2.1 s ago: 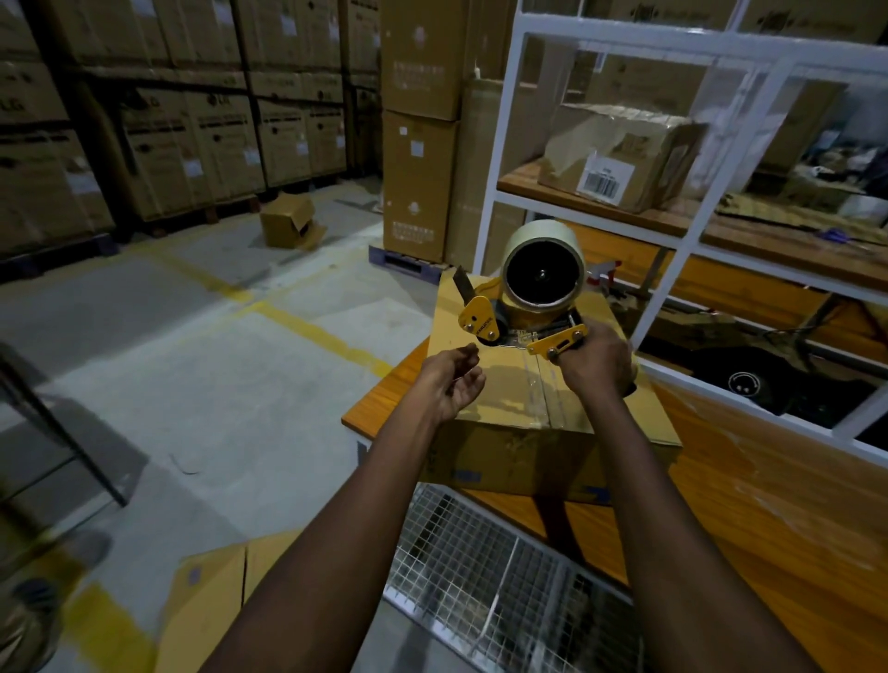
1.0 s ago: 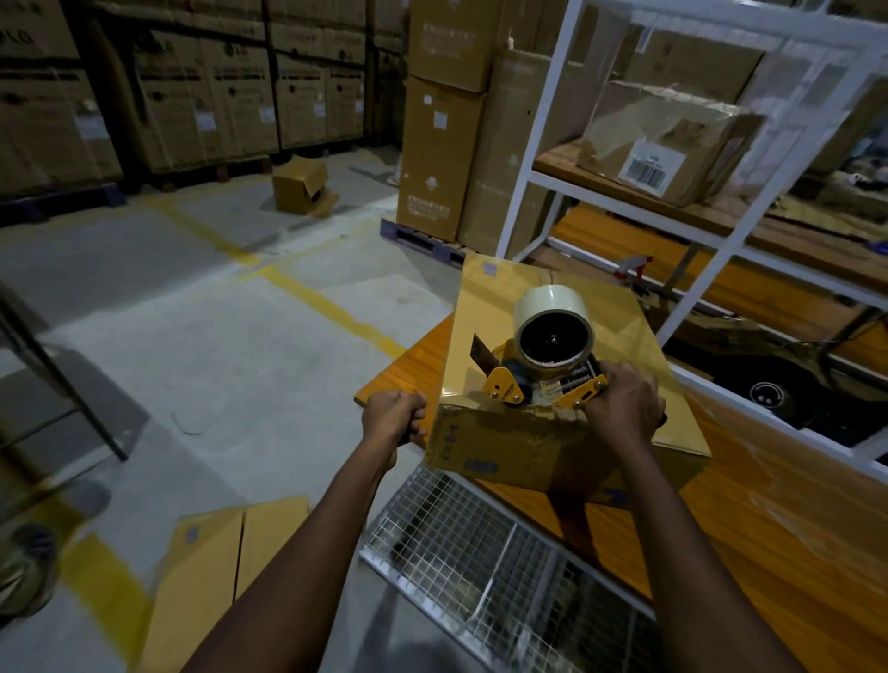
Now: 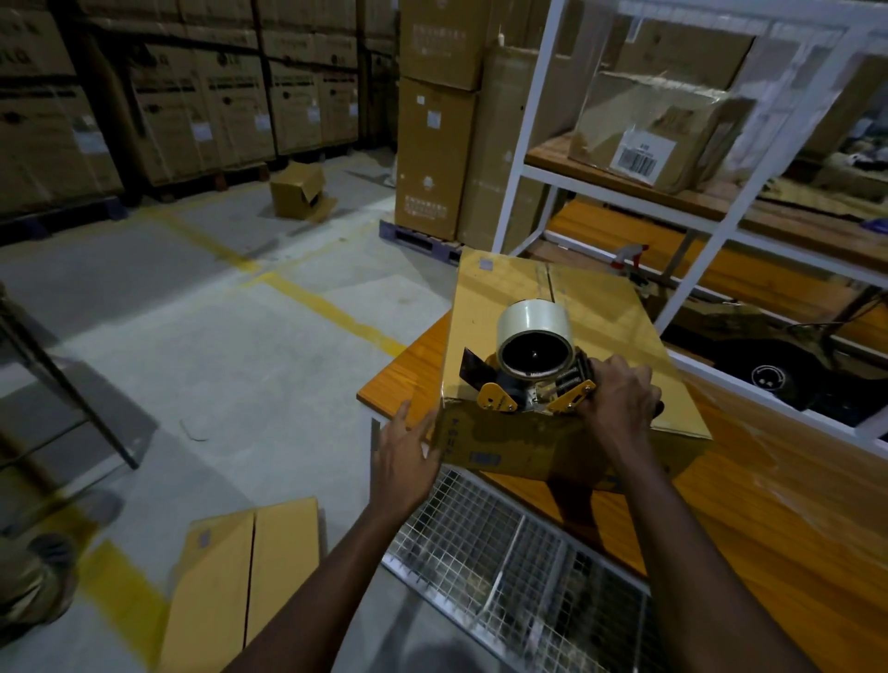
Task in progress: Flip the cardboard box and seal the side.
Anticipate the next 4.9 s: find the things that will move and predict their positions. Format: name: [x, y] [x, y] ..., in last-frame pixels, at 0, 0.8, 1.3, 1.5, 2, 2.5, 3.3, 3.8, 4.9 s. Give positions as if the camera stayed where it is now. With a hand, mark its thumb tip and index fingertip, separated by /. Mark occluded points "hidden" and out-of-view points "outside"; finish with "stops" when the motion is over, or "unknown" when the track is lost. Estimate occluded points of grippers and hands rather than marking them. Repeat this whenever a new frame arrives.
yellow tape dispenser with clear tape roll: [534, 377] [582, 390] [601, 394] [617, 399] [686, 410] [742, 422] [747, 452] [733, 469] [807, 518]
left hand: [442, 443]/[428, 404] [461, 434]/[449, 394] [541, 438]/[500, 382] [534, 444]/[494, 388] [642, 451]/[588, 387] [644, 457]/[589, 397] [722, 463]/[644, 399] [700, 466]/[642, 401] [763, 471]/[693, 408]
right hand: [578, 386]/[591, 381] [633, 409]/[638, 390] [657, 408]/[661, 392] [676, 414]/[681, 397] [744, 424]/[745, 412] [794, 455]/[795, 436] [789, 493]/[791, 472] [755, 518]/[762, 511] [826, 563]/[852, 556]

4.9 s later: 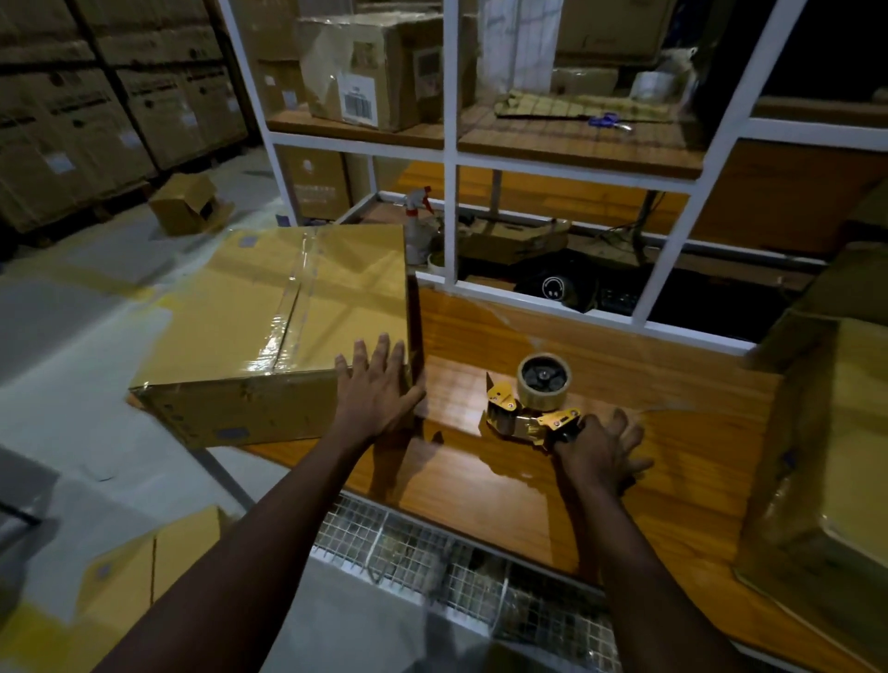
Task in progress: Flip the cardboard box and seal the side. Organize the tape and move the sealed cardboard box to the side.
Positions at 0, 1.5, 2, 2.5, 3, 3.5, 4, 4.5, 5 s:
left hand: [423, 382]/[397, 338] [179, 422]/[119, 379] [208, 419]/[161, 389] [155, 388]/[149, 394] [155, 389]/[117, 352] [195, 382]/[205, 358] [197, 380]/[205, 358] [203, 379]/[199, 357] [341, 371]/[341, 343]
right hand: [549, 447]/[576, 435] [199, 362]/[205, 346] [199, 367]/[207, 347] [177, 379]/[204, 346] [184, 379]/[221, 357] [222, 364]/[239, 335] [272, 336]/[288, 307] [336, 347]/[349, 344] [418, 346]/[387, 329]

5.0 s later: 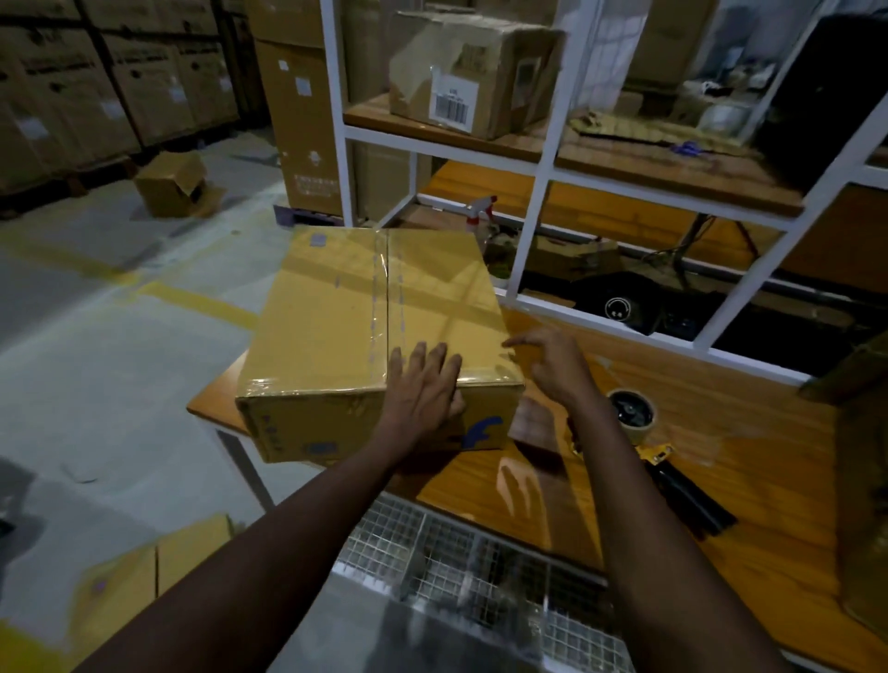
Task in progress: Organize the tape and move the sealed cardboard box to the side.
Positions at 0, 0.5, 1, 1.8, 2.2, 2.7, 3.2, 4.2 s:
taped cardboard box with blue f logo: [386, 333] [386, 333] [386, 333] [388, 337] [370, 353] [442, 373] outside outside
left hand: [456, 391]/[448, 359] [494, 390]/[465, 364] [476, 388]/[453, 351] [255, 394]/[252, 363] [299, 471]/[270, 393] [337, 488]/[313, 416] [812, 526]/[849, 429] outside
right hand: [531, 367]/[501, 348] [508, 396]/[501, 370] [507, 390]/[507, 370] [508, 390]/[511, 365] [426, 451]/[474, 397] [506, 499]/[573, 454] outside outside

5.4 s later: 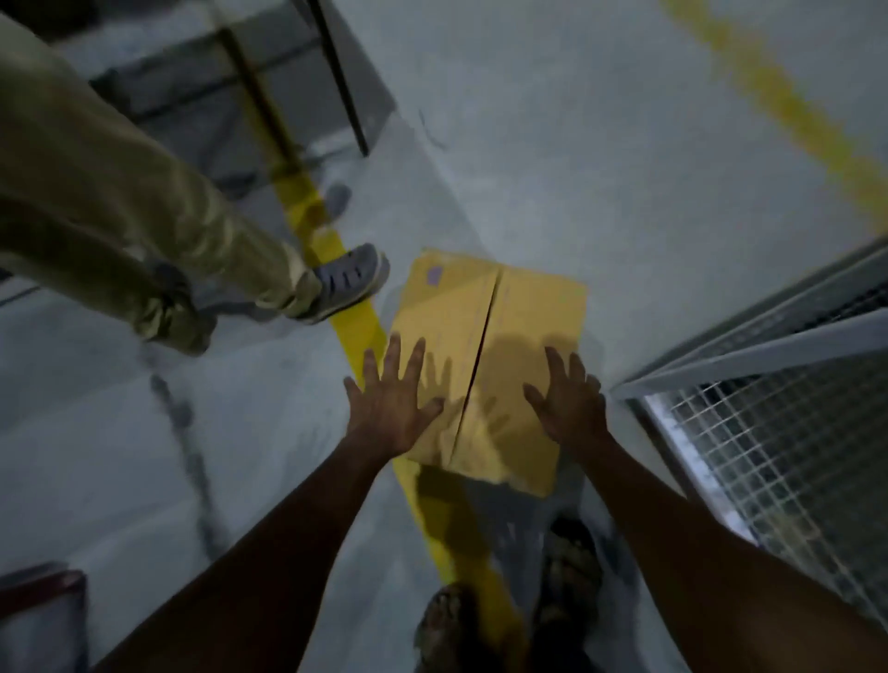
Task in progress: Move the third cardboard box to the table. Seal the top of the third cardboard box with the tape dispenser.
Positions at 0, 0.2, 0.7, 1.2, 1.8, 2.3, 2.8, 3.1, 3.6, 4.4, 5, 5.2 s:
Flipkart cardboard box with barcode: [479, 368] [479, 368] [476, 360] [452, 210] hidden hidden hidden hidden hidden hidden hidden hidden
left hand: [442, 397]/[418, 339] [439, 379]/[421, 338] [443, 369]/[415, 331] [319, 267]/[219, 152] unknown
right hand: [523, 380]/[553, 348] [522, 378]/[550, 346] [512, 360]/[540, 335] [635, 226]/[691, 167] unknown

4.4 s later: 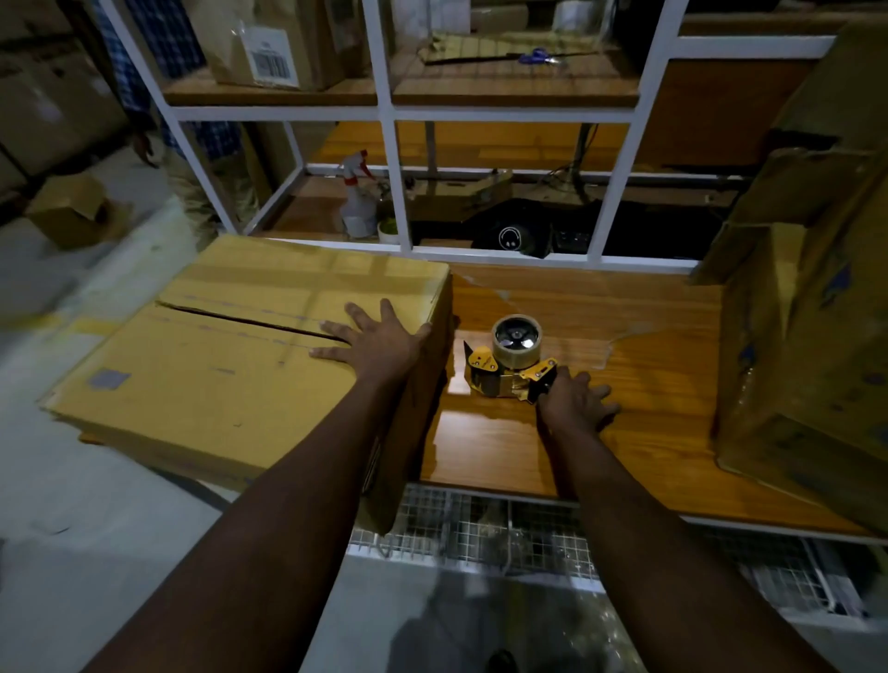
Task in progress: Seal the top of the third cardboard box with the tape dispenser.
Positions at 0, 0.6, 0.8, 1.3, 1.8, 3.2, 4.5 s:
yellow tape dispenser with clear tape roll: [516, 366] [543, 280] [464, 227] [188, 221] [118, 188] [124, 180] [188, 251]
Flipkart cardboard box with barcode: [271, 361] [270, 358] [275, 359] [286, 368] [361, 343] stops
left hand: [427, 324]/[383, 303] [396, 308]/[383, 296] [333, 312]/[331, 290] [169, 334]/[191, 298] [234, 335]/[233, 307] [186, 258]/[192, 259] [143, 302]/[145, 312]
right hand: [540, 397]/[558, 384] [567, 331]/[594, 323] [516, 281]/[549, 266] [315, 271]/[334, 245] [268, 235]/[287, 213] [278, 228]/[300, 206] [313, 275]/[316, 253]

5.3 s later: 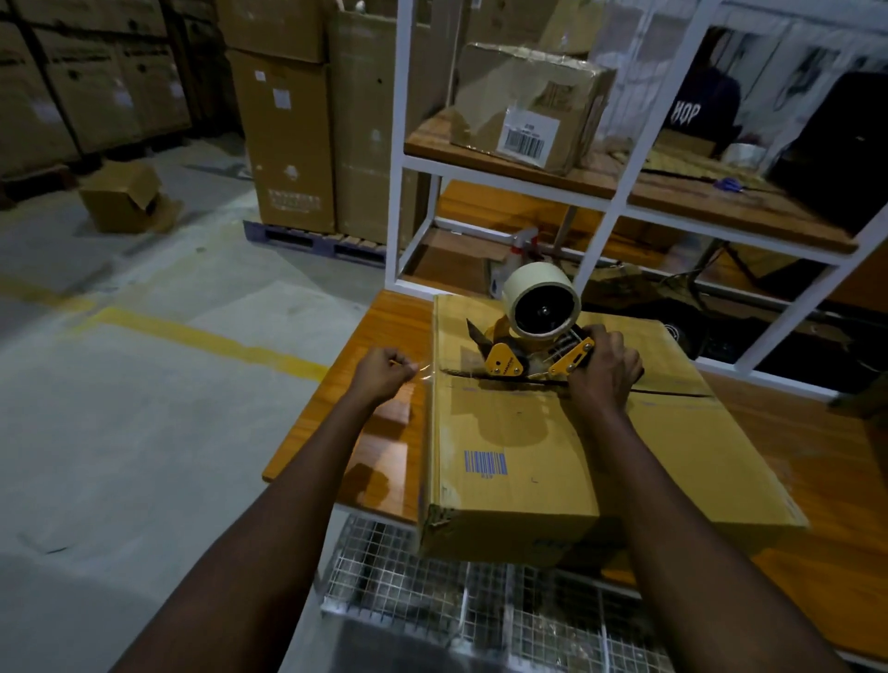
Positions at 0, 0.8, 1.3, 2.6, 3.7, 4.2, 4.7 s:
yellow tape dispenser with clear tape roll: [538, 337] [538, 348] [536, 347] [553, 360] [671, 377] [689, 376] [737, 383]
left hand: [415, 366]/[412, 372] [439, 370]/[436, 362] [445, 385]/[436, 366] [463, 385]/[449, 350] [522, 394]/[491, 358] [620, 411]/[594, 373] [683, 426]/[646, 381]
right hand: [578, 368]/[583, 337] [577, 381]/[583, 348] [573, 381]/[583, 348] [599, 378]/[603, 352] [724, 401]/[728, 368] [744, 397]/[746, 372] [790, 413]/[792, 380]

